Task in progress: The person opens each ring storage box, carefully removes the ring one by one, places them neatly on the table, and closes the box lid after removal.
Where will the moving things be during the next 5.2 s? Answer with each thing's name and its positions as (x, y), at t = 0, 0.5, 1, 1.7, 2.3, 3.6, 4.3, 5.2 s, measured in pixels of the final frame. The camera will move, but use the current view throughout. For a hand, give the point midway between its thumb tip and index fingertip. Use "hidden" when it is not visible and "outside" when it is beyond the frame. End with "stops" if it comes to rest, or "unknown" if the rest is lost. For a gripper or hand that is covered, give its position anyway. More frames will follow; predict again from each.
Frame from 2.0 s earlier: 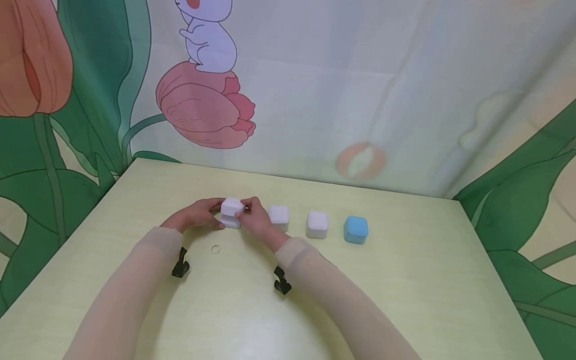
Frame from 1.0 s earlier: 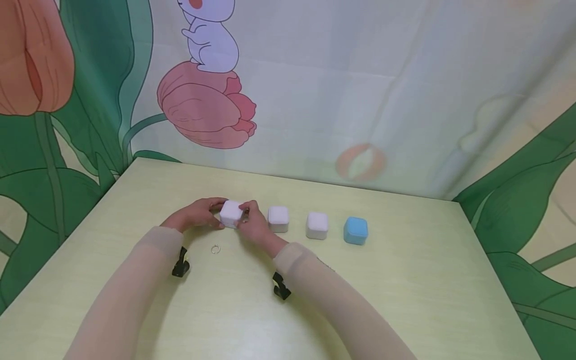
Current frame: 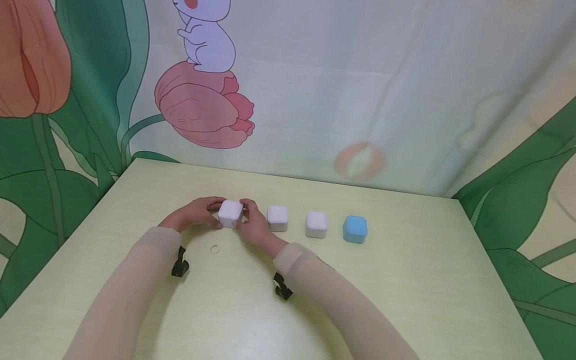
left hand: (226, 209) (224, 209) (213, 193) (212, 196) (245, 212) (264, 215) stops
right hand: (237, 208) (236, 208) (238, 202) (250, 212) (276, 220) (280, 211) (276, 211) (276, 211)

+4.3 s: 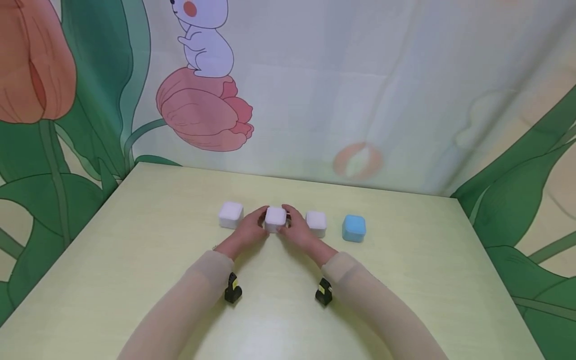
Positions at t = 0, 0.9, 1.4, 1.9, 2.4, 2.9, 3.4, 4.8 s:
right hand: (276, 212) (275, 212) (276, 210) (277, 205) (277, 202) (277, 200) (277, 199) (277, 215)

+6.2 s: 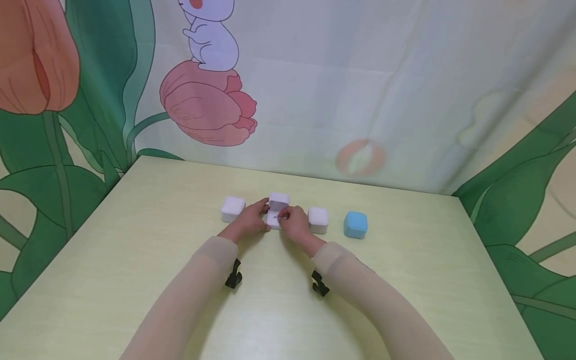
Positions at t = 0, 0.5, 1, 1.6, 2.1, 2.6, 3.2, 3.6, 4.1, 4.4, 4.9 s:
silver ring: (277, 217) (277, 216) (278, 216) (278, 215) (278, 215) (277, 214) (277, 213) (278, 210) (279, 204) (282, 200) (286, 189)
right hand: (274, 215) (275, 215) (275, 214) (276, 213) (275, 212) (275, 211) (274, 209) (276, 207) (277, 203) (279, 197) (283, 187)

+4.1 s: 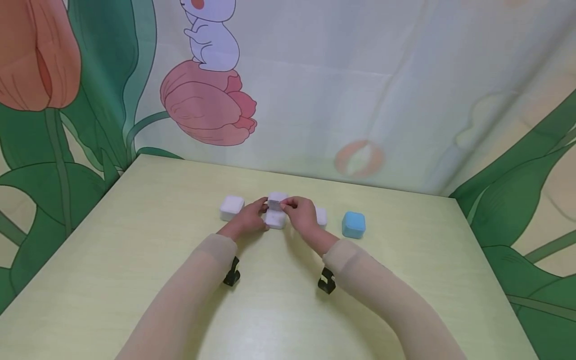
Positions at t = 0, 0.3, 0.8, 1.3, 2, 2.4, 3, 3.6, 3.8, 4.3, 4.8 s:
silver ring: (278, 204) (281, 199) (284, 189) (284, 190) (286, 201) (284, 211) (278, 225) (272, 239) (271, 240) stops
right hand: (275, 202) (278, 197) (282, 187) (282, 188) (283, 199) (281, 206) (275, 221) (271, 232) (270, 233) stops

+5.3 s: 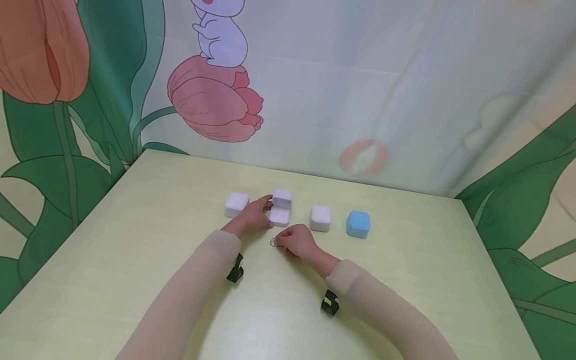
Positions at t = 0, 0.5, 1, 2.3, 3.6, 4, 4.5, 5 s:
right hand: (271, 235) (271, 235) (271, 235) (288, 193) (283, 193) (282, 194) (282, 196) (281, 199)

